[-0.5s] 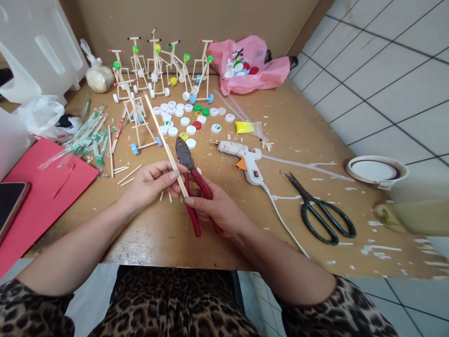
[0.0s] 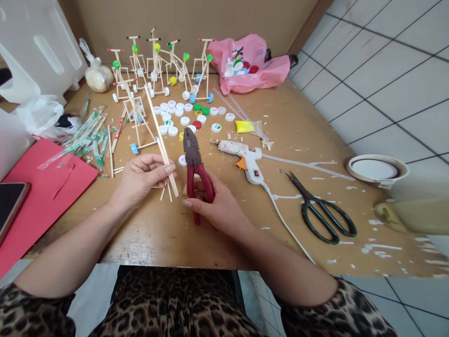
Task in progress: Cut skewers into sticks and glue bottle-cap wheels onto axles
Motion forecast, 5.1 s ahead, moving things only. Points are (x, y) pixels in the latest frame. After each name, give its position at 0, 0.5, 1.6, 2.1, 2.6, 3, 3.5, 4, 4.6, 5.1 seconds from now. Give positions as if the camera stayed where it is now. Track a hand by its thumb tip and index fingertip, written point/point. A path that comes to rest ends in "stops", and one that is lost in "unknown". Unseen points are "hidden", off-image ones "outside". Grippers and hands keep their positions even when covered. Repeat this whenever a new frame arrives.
red-handled pliers: (195, 169) (194, 174) (193, 176) (193, 176) (193, 175) (192, 175) (190, 177) (191, 172) (195, 172) (212, 170)
long wooden skewer: (161, 143) (171, 158) (172, 160) (172, 158) (172, 160) (173, 160) (174, 160) (166, 151) (171, 159) (164, 157)
short wooden stick: (172, 176) (174, 175) (174, 176) (174, 175) (173, 175) (175, 176) (175, 175) (170, 172) (169, 177) (156, 177)
left hand: (184, 166)/(174, 166) (190, 175)/(177, 173) (192, 176)/(177, 175) (191, 176)/(177, 174) (189, 175)/(176, 173) (191, 177)/(177, 176) (192, 175)/(178, 175) (187, 171)/(172, 171) (183, 182)/(172, 177) (168, 184)/(162, 180)
right hand: (180, 201)/(184, 171) (176, 204)/(188, 167) (179, 202)/(186, 168) (179, 201)/(185, 169) (177, 202)/(187, 166) (178, 201)/(185, 168) (178, 201)/(181, 170) (179, 202)/(187, 165) (199, 193)/(186, 169) (224, 192)/(202, 166)

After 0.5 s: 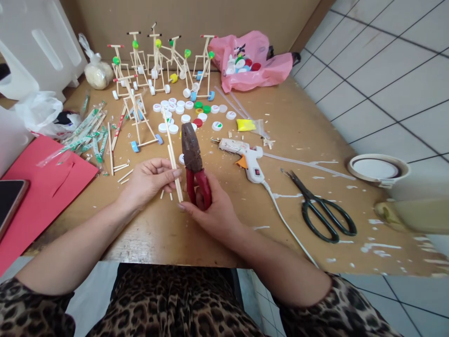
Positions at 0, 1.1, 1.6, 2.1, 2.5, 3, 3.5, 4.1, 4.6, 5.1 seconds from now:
red-handled pliers: (195, 172) (194, 174) (194, 175) (194, 173) (193, 174) (191, 175) (192, 170) (196, 170) (213, 168) (211, 176)
long wooden skewer: (172, 155) (173, 158) (173, 156) (173, 158) (174, 158) (175, 158) (167, 149) (172, 157) (165, 155) (165, 173)
short wooden stick: (175, 173) (175, 174) (175, 173) (174, 173) (176, 174) (176, 173) (171, 170) (170, 175) (157, 175) (157, 184)
left hand: (192, 173)/(178, 171) (194, 174)/(178, 173) (192, 174)/(178, 172) (190, 173)/(177, 171) (193, 175)/(178, 174) (194, 173)/(179, 173) (188, 169)/(173, 169) (185, 180)/(173, 175) (169, 182)/(163, 178) (166, 190)/(162, 187)
right hand: (177, 202)/(189, 165) (180, 200)/(187, 166) (180, 200)/(186, 167) (178, 201)/(188, 164) (179, 200)/(186, 166) (179, 199)/(182, 168) (179, 200)/(188, 163) (200, 191)/(187, 167) (225, 191)/(204, 164) (225, 195)/(202, 167)

